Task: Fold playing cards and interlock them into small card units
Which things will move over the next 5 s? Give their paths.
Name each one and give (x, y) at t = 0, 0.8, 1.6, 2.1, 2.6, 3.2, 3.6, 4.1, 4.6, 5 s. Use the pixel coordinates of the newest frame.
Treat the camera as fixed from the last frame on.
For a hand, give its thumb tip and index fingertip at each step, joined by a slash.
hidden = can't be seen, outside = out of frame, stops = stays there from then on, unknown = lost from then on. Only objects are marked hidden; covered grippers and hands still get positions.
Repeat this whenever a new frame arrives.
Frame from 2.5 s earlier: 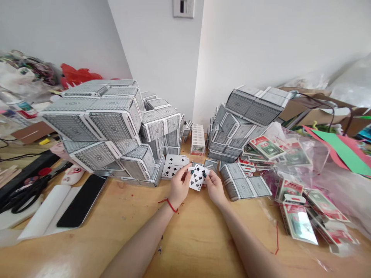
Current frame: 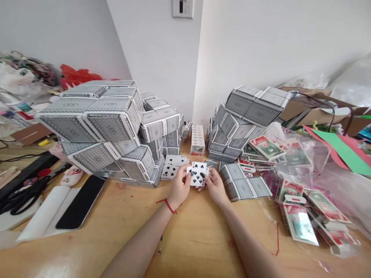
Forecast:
pair of spade playing cards: (198, 174) (198, 174) (198, 175) (199, 176) (198, 176) (201, 176) (200, 177) (199, 179) (199, 178) (197, 181)
left hand: (191, 175)/(191, 167) (191, 175)/(191, 171) (190, 176)/(190, 167) (193, 177)/(194, 174) (192, 177)/(194, 175) (194, 178)/(197, 173) (198, 181)/(197, 179) (196, 180)/(196, 181) (195, 177)/(196, 180) (192, 177)/(189, 184)
right hand: (203, 175)/(204, 172) (204, 175)/(205, 172) (203, 176)/(202, 174) (203, 176)/(203, 176) (202, 177)/(202, 180) (205, 176)/(202, 175) (204, 179)/(201, 177) (202, 180)/(201, 177) (202, 180)/(201, 178) (199, 183)/(200, 183)

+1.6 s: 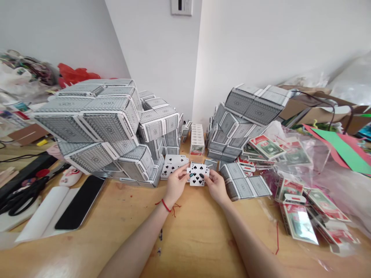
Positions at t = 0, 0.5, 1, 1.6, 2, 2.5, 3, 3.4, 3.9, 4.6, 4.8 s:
left hand: (190, 175)/(190, 167) (192, 176)/(194, 174) (192, 177)/(193, 174) (194, 178)/(197, 173) (197, 180)/(197, 179) (196, 179)/(196, 180) (195, 176)/(196, 180) (192, 177)/(189, 184) (193, 176)/(192, 184) (194, 177)/(196, 183) (195, 177)/(194, 186)
right hand: (203, 176)/(201, 174) (203, 176)/(203, 175) (202, 177)/(202, 179) (205, 175)/(202, 174) (203, 178)/(201, 177) (202, 180)/(200, 177) (202, 180)/(200, 177) (199, 183)/(200, 182) (202, 179)/(202, 178) stops

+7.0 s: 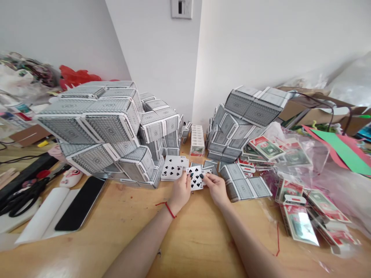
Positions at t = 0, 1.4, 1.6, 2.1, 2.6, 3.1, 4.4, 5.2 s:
left hand: (190, 177)/(191, 180) (197, 181)/(196, 187) (198, 183)/(196, 189) (192, 179)/(193, 185) (190, 177)/(192, 184) (189, 174)/(190, 182) (199, 180)/(201, 179) (194, 174)/(196, 175)
right hand: (203, 177)/(199, 176) (207, 177)/(205, 175) (207, 177)/(205, 179) (204, 177)/(201, 177) (202, 180)/(198, 174) (205, 176)/(200, 179) (197, 185)/(192, 179) (198, 180)/(199, 184)

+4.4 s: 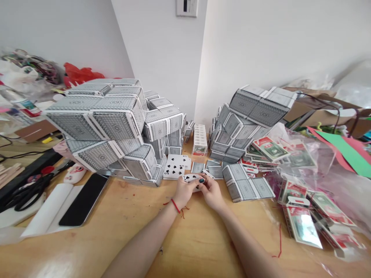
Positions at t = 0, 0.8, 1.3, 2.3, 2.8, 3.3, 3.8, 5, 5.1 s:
pair of spade playing cards: (194, 181) (196, 178) (198, 177) (199, 179) (200, 179) (200, 178) (200, 179) (200, 185) (200, 185)
left hand: (202, 179)/(204, 178) (197, 173)/(199, 174) (192, 175)/(195, 169) (194, 175)/(195, 166) (194, 174)/(193, 168) (194, 174)/(193, 166) (195, 175)/(194, 167) (193, 178)/(197, 178) (193, 178)/(196, 179)
right hand: (199, 184)/(195, 178) (201, 179)/(202, 183) (203, 179)/(200, 174) (204, 179)/(204, 168) (205, 176)/(205, 168) (206, 177)/(207, 167) (207, 176)/(206, 172) (206, 179)/(205, 178) (206, 179)/(205, 179)

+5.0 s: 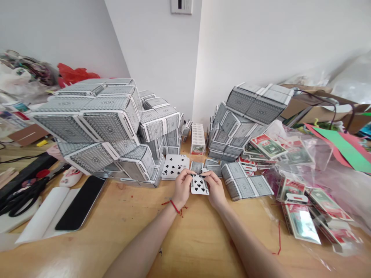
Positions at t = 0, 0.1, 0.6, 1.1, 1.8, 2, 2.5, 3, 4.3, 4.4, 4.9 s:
pair of spade playing cards: (199, 185) (199, 185) (196, 188) (195, 187) (194, 185) (194, 184) (197, 188) (195, 191) (199, 176) (199, 175) (195, 178)
left hand: (192, 178)/(195, 178) (191, 178)/(194, 179) (189, 179)/(193, 180) (192, 178)/(197, 173) (195, 177)/(198, 175) (195, 177)/(198, 177) (195, 179)/(195, 183) (191, 176)/(190, 185) (196, 177)/(194, 175) (195, 176)/(193, 176) (188, 173)/(191, 174)
right hand: (204, 178)/(203, 178) (204, 179)/(203, 178) (201, 176)/(202, 184) (201, 178)/(199, 180) (199, 180)/(197, 180) (198, 181)/(198, 182) (200, 183)/(202, 186) (199, 184)/(199, 188) (206, 175)/(205, 173) (206, 174)/(205, 173) (203, 176)/(200, 174)

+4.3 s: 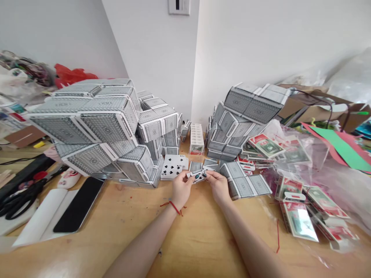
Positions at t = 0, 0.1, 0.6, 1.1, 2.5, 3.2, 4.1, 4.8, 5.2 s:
pair of spade playing cards: (198, 176) (198, 175) (194, 178) (195, 185) (196, 178) (195, 179) (195, 184) stops
left hand: (195, 177)/(193, 175) (194, 176)/(192, 176) (187, 173)/(190, 174) (191, 175)/(197, 173) (190, 175)/(193, 174) (189, 175)/(192, 174) (189, 178)/(192, 178) (191, 177)/(195, 175) (194, 175)/(196, 172)
right hand: (204, 175)/(204, 173) (205, 174)/(204, 173) (202, 176)/(199, 174) (199, 179)/(198, 181) (201, 176)/(201, 177) (200, 177)/(199, 175) (201, 181)/(198, 179) (198, 179)/(194, 185) (197, 178)/(191, 183)

